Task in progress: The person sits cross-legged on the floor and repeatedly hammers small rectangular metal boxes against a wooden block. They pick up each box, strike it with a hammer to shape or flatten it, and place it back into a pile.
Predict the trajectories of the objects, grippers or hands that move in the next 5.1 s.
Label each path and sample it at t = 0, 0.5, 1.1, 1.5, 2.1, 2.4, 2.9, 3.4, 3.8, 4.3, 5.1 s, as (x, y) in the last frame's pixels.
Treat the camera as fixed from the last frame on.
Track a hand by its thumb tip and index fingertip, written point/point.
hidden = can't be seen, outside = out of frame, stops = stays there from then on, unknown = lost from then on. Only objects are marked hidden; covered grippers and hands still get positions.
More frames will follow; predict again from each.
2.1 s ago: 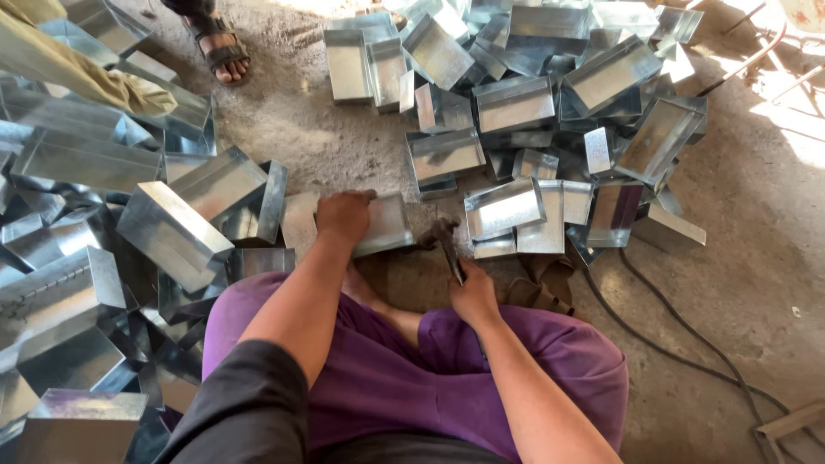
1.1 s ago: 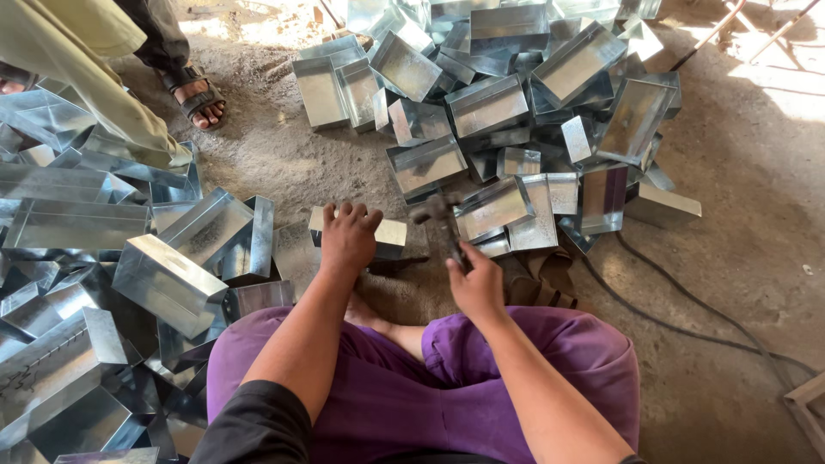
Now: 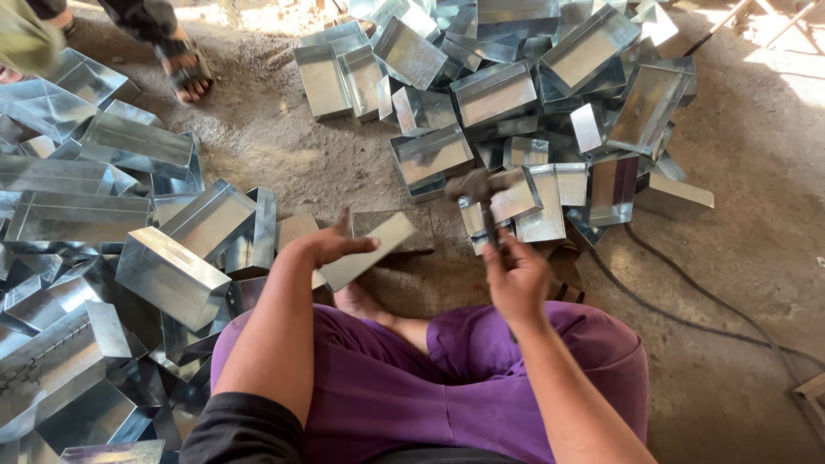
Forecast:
ball-peen hammer: (489, 222) (450, 234) (470, 240) (462, 242) (553, 191) (464, 216) (673, 144) (465, 201) (505, 204) (463, 222) (470, 221)
rectangular sheet-metal box: (365, 251) (359, 249) (372, 226) (373, 221) (369, 221) (367, 221) (416, 218) (413, 218) (362, 225) (359, 225) (349, 241)
left hand: (378, 246)/(341, 202) (371, 240)/(336, 204) (388, 244)/(368, 194) (345, 210)/(360, 196) (372, 214)/(381, 206) (372, 212)/(380, 206) (392, 215)/(387, 195) (380, 213)/(384, 193) (369, 217)/(385, 204) (360, 202)/(355, 193) (364, 263)/(335, 194)
right hand: (486, 247)/(492, 230) (451, 252)/(454, 242) (466, 249)/(473, 237) (459, 257)/(462, 244) (531, 241)/(540, 227) (465, 235)/(470, 220) (603, 215)/(624, 191) (470, 233)/(476, 207) (500, 245)/(511, 226) (464, 243)/(472, 226) (472, 250)/(477, 235)

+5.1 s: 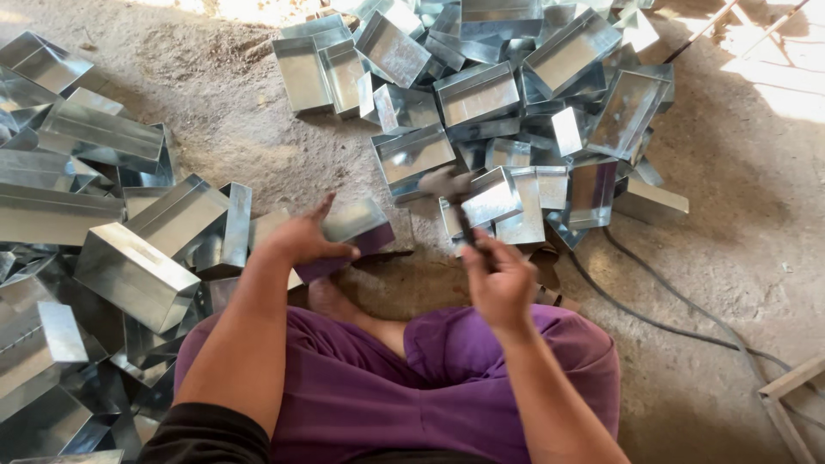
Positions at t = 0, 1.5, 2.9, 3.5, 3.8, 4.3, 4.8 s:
ball-peen hammer: (463, 219) (506, 207) (444, 220) (435, 230) (440, 229) (453, 223) (423, 237)
rectangular sheet-metal box: (342, 237) (372, 196) (339, 239) (351, 218) (353, 222) (362, 231) (353, 200)
left hand: (357, 259)/(329, 189) (383, 237)/(339, 169) (351, 253)/(322, 200) (380, 213)/(348, 182) (373, 219)/(340, 185) (345, 225)/(332, 194) (326, 212)/(325, 195)
right hand: (465, 248)/(470, 233) (490, 245)/(500, 233) (446, 244)/(453, 233) (440, 247)/(447, 234) (448, 250)/(456, 236) (456, 245)/(463, 231) (427, 259)/(430, 246)

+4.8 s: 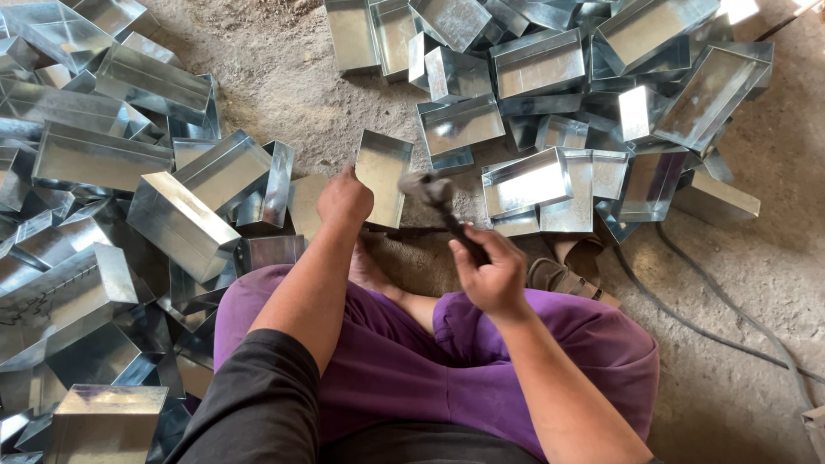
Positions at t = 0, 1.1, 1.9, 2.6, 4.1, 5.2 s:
ball-peen hammer: (452, 223) (482, 207) (506, 197) (467, 219) (511, 171) (472, 192)
rectangular sheet-metal box: (380, 178) (378, 207) (384, 200) (386, 196) (426, 199) (400, 201)
left hand: (353, 187)/(353, 170) (387, 246)/(390, 170) (397, 236)/(386, 162) (396, 231)/(385, 160) (425, 247)/(405, 168) (400, 240)/(392, 165)
right hand: (454, 245)/(459, 233) (484, 232)/(494, 215) (500, 223)/(511, 210) (472, 242)/(482, 227) (507, 200)/(518, 179) (476, 219)/(487, 198)

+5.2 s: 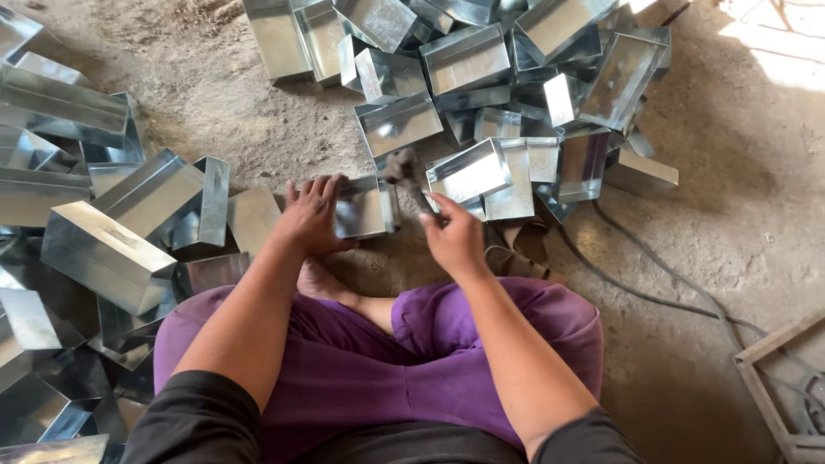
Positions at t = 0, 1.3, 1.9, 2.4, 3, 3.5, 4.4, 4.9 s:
ball-peen hammer: (416, 191) (564, 172) (427, 203) (402, 224) (424, 212) (413, 215) (412, 200) (414, 216)
rectangular sheet-metal box: (348, 209) (315, 231) (327, 208) (330, 209) (343, 218) (343, 208) (350, 247) (337, 250)
left hand: (354, 247)/(335, 173) (325, 216)/(290, 202) (339, 244)/(321, 175) (340, 246)/(332, 175) (331, 233)/(341, 180) (309, 201)/(310, 200) (343, 247)/(318, 229) (331, 229)/(310, 225)
right hand: (424, 216)/(432, 195) (531, 222)/(548, 206) (430, 229)/(439, 211) (408, 241)/(412, 221) (430, 235)/(436, 218) (422, 241)/(428, 223) (409, 226)/(416, 216) (416, 233)/(421, 221)

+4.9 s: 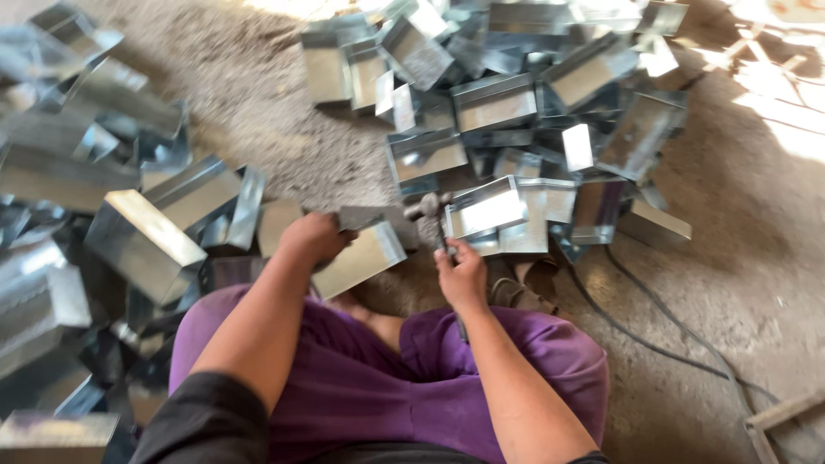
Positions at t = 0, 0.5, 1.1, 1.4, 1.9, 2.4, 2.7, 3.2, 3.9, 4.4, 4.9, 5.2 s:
ball-peen hammer: (437, 237) (435, 249) (422, 268) (434, 264) (456, 232) (456, 256) (467, 218) (485, 210) (436, 235) (452, 234) (469, 239) (482, 240)
rectangular sheet-metal box: (356, 259) (357, 268) (632, 105) (641, 124) (657, 156) (672, 187) stops
sheet-metal box with black writing: (31, 316) hidden hidden hidden (2, 349) (176, 240) (352, 207) (366, 191) (368, 191) (380, 200) (389, 204) (404, 196)
left hand: (356, 238)/(335, 231) (375, 258)/(376, 240) (559, 200)/(548, 150) (335, 308)/(306, 269) (156, 290)/(147, 293) (262, 228)/(245, 228) (394, 214)/(392, 211) (373, 232)/(366, 163) (365, 232)/(361, 166) (375, 238)/(381, 169) (413, 238)/(406, 232) (347, 228)/(367, 203)
right hand: (437, 255)/(443, 243) (426, 252)/(431, 237) (426, 293)/(430, 252) (435, 290)/(442, 243) (446, 254)/(464, 219) (455, 268)/(454, 268) (458, 277)/(461, 253) (482, 263)/(473, 267) (442, 262)/(455, 278) (452, 259)/(457, 279) (460, 254)/(460, 269) (468, 247)/(470, 264)

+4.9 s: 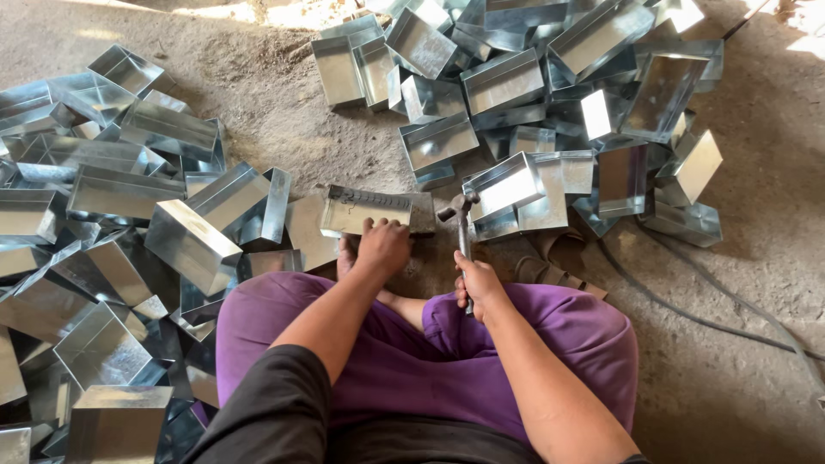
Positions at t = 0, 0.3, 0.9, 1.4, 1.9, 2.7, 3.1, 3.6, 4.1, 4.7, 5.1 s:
ball-peen hammer: (464, 238) (477, 238) (478, 238) (486, 228) (465, 224) (457, 216) (468, 209) (471, 213) (469, 194) (470, 205) (452, 223)
sheet-metal box with black writing: (367, 213) (374, 202) (393, 211) (408, 244) (418, 238) (447, 241) (443, 236) (433, 226) (426, 215) stops
left hand: (410, 243)/(403, 238) (344, 240)/(363, 214) (385, 227)/(381, 228) (384, 231)/(379, 243) (391, 235)/(386, 246) (440, 249)/(424, 256) (463, 274)/(453, 268) (412, 238)/(413, 236) (403, 230)/(402, 235) stops
right hand: (457, 253)/(459, 269) (464, 246)/(468, 262) (465, 246)/(469, 262) (470, 243)/(470, 252) (452, 247)/(459, 262) (454, 257)/(463, 268) (463, 248)/(470, 261) (463, 248)/(470, 261) (461, 248)/(465, 253) (456, 260)/(462, 265) (449, 264)/(459, 278)

